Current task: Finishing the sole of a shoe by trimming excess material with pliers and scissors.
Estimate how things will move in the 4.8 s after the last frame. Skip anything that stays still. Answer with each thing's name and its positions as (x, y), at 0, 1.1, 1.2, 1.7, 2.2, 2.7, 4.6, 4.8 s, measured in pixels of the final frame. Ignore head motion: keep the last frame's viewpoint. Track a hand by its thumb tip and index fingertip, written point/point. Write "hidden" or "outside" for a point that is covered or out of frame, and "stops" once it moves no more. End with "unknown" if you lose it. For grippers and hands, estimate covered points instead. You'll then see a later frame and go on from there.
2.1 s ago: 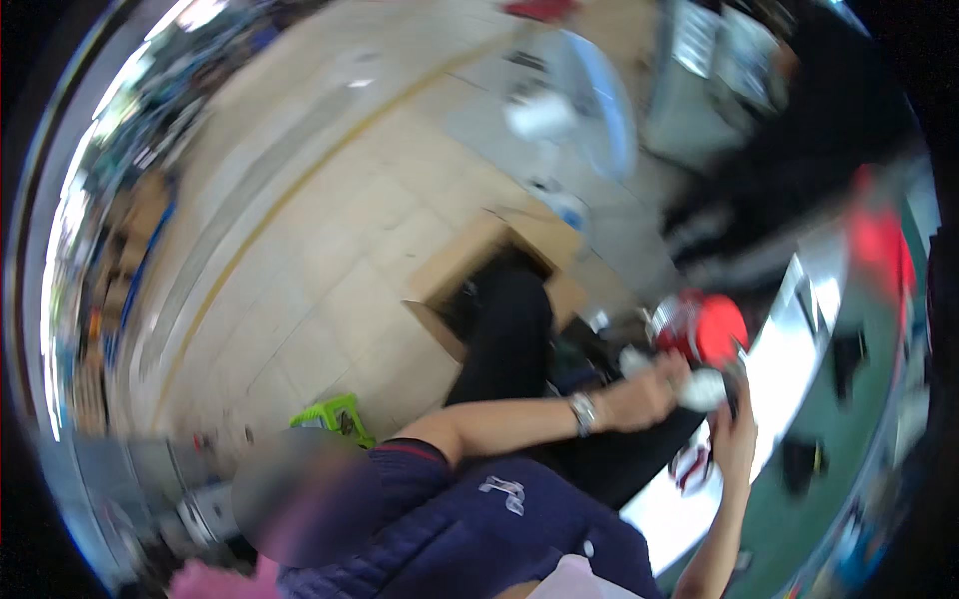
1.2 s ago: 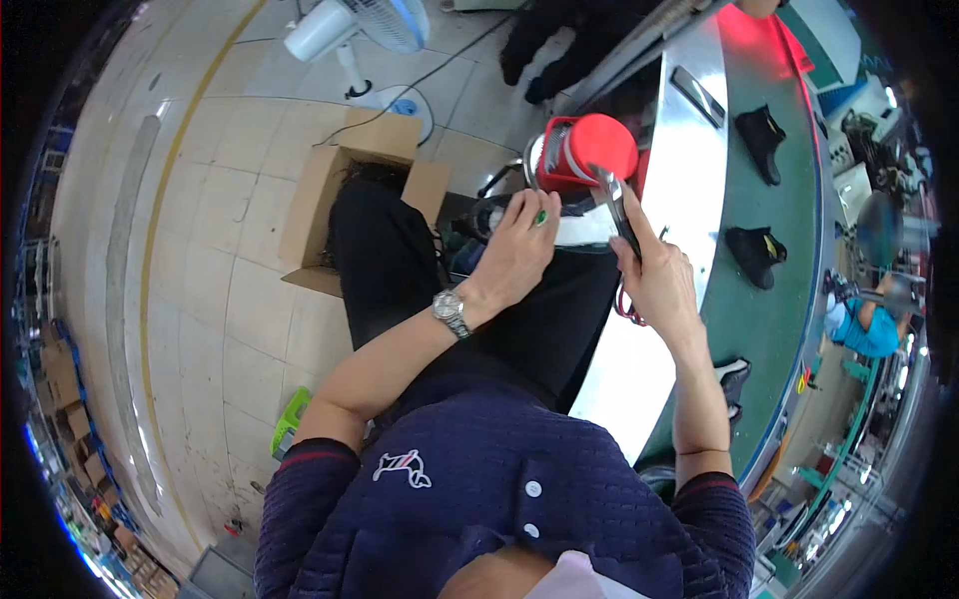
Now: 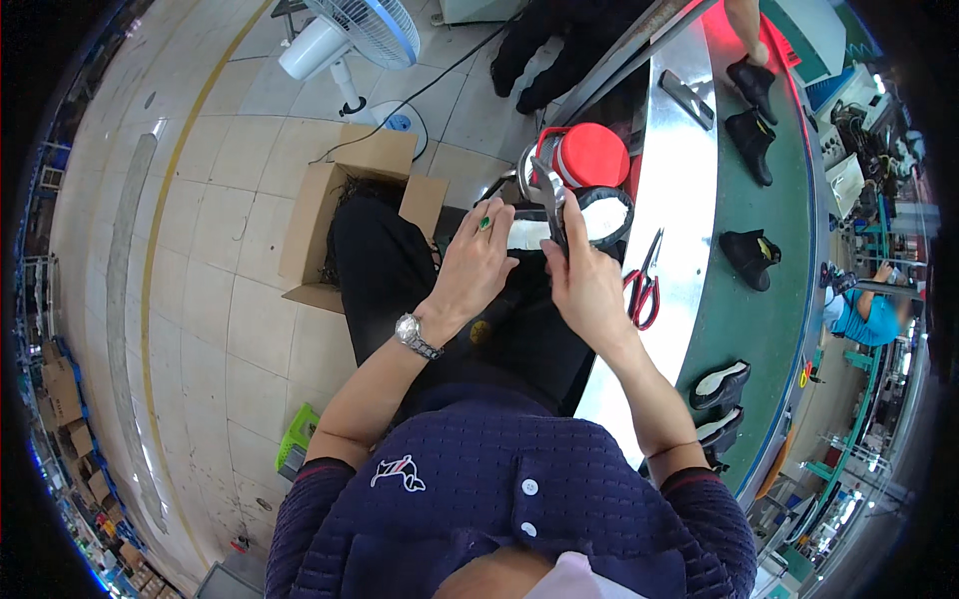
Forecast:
black boot with white insole: (542, 228) (483, 294) (481, 293) (480, 297) (477, 298) (477, 297) (487, 296) (492, 286)
green-handled pliers: (553, 204) (478, 315) (481, 315) (478, 278) (476, 259) (468, 282) (460, 301) (434, 339)
left hand: (506, 261)/(510, 203) (457, 324)/(446, 307) (456, 320)/(455, 288) (475, 272)/(472, 241) (474, 280)/(469, 248) (476, 320)/(469, 250) (452, 322)/(458, 291) (478, 347)/(459, 291)
right hand: (549, 248)/(562, 193) (517, 351)/(484, 297) (516, 351)/(483, 299) (520, 316)/(487, 258) (515, 281)/(478, 231) (506, 313)/(475, 262) (500, 329)/(465, 278) (488, 347)/(437, 303)

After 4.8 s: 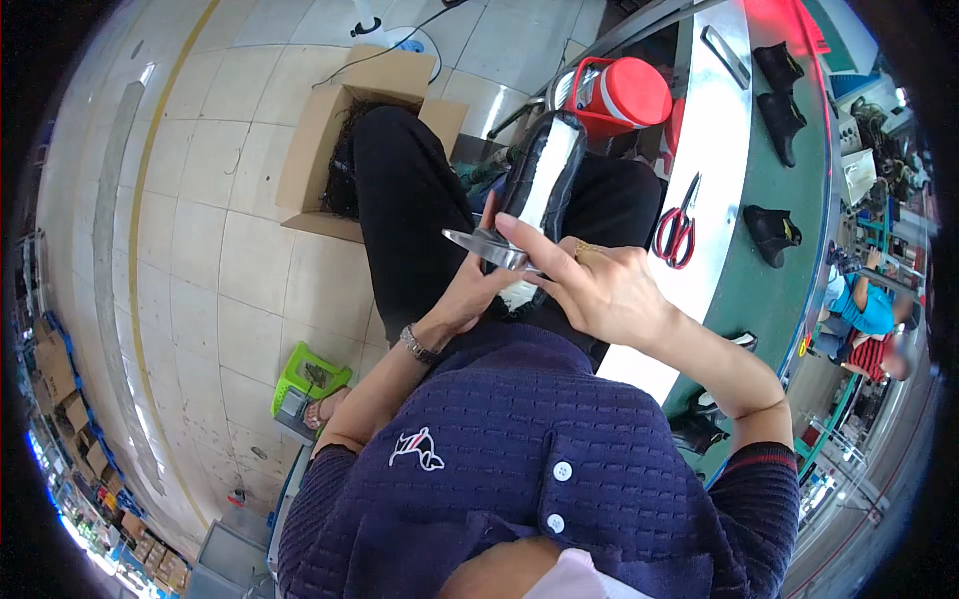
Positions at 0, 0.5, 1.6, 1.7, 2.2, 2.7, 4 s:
black boot with white insole: (536, 207) (527, 203) (525, 218) (525, 216) (579, 170) (647, 201) (757, 269)
green-handled pliers: (502, 253) (489, 282) (638, 156) (603, 160) (696, 256) (712, 300) (712, 300)
left hand: (521, 272)/(496, 211) (517, 306)/(517, 283) (539, 218)/(522, 180) (539, 206)/(523, 178) (575, 258)/(555, 133) (610, 291)/(631, 210) (656, 286)/(676, 214)
right hand: (548, 268)/(504, 213) (545, 299)/(498, 254) (595, 190)/(616, 128) (582, 190)/(585, 132) (671, 263)/(709, 240) (626, 314)/(676, 251) (822, 281)/(812, 290)

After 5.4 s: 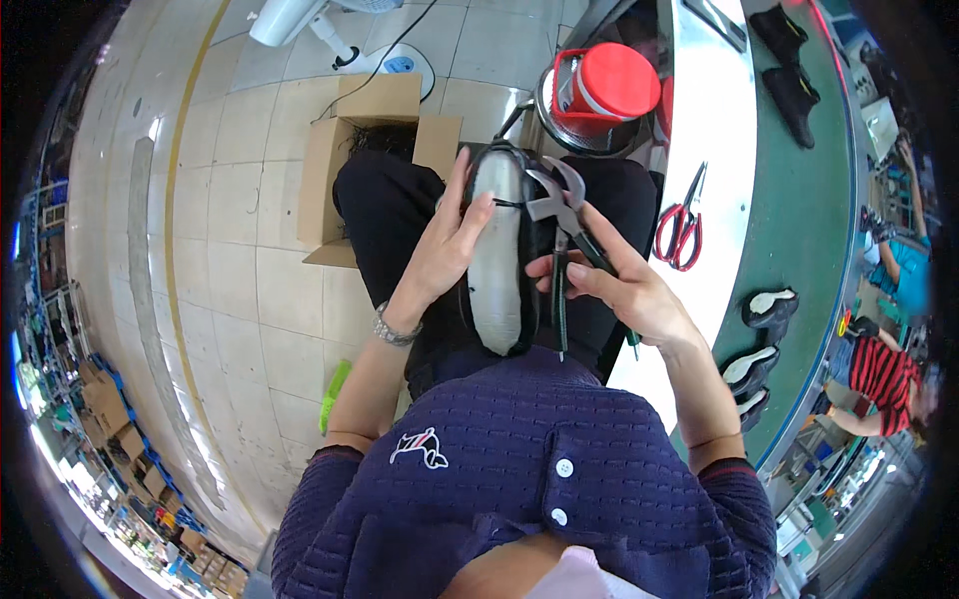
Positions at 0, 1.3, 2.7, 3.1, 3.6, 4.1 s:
black boot with white insole: (499, 252) (520, 251) (468, 241) (509, 240) (510, 240) (521, 247)
green-handled pliers: (572, 237) (539, 130) (699, 299) stops
red-handled scissors: (682, 225) (682, 225) (672, 219) (618, 292) (542, 303) (677, 282)
left hand: (492, 196)/(473, 161) (500, 164)/(503, 137) (485, 166)/(490, 132) (495, 234)/(463, 188) (471, 230)/(433, 182) (527, 201)/(527, 195)
right hand: (578, 265)/(574, 203) (557, 192)/(544, 113) (651, 235)/(678, 233) (639, 344)/(597, 313) (538, 303)/(548, 339) (660, 285)/(662, 295)

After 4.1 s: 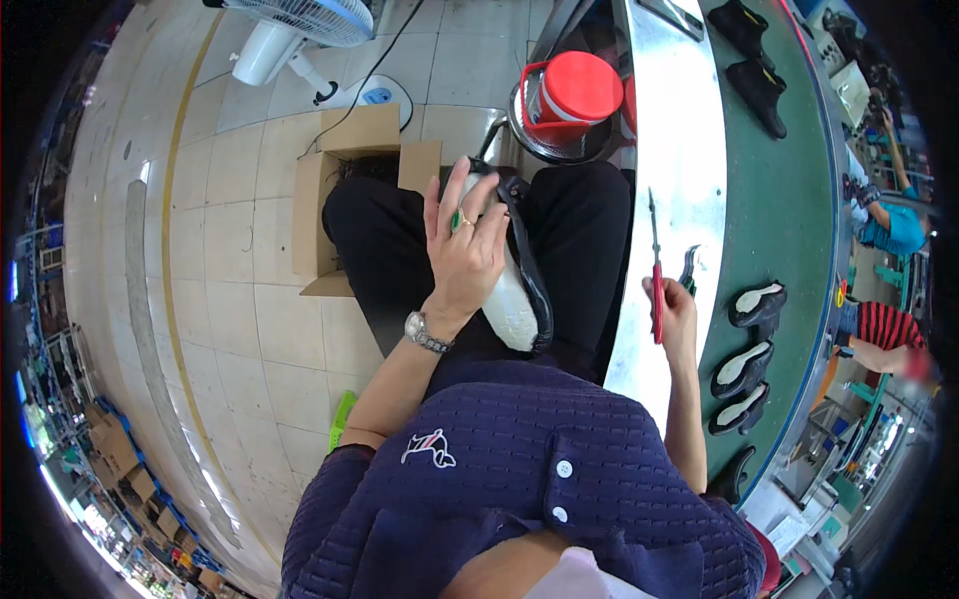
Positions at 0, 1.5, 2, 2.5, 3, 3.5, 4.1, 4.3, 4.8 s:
black boot with white insole: (506, 262) (558, 173) (553, 201) (555, 196) (556, 192) (551, 189) (550, 183) (551, 192) (551, 178)
green-handled pliers: (688, 273) (677, 256) (631, 228) (641, 182) (654, 189) (648, 182) (603, 176) (611, 168) (571, 171)
red-handled scissors: (656, 276) (675, 172) stops
left hand: (502, 215)/(501, 209) (582, 129)/(568, 132) (563, 226)/(577, 168) (567, 218)/(577, 180) (567, 213)/(576, 173) (568, 211)/(574, 172) (565, 200)/(563, 164) (535, 203)/(534, 158) (540, 211)/(538, 171)
right hand: (645, 283)/(648, 293) (676, 264)/(679, 230) (620, 246)/(626, 197) (629, 212)/(639, 157) (637, 192)/(647, 145) (626, 198)/(632, 148) (609, 209)/(613, 151) (614, 201)/(615, 137) (585, 207)/(579, 139)

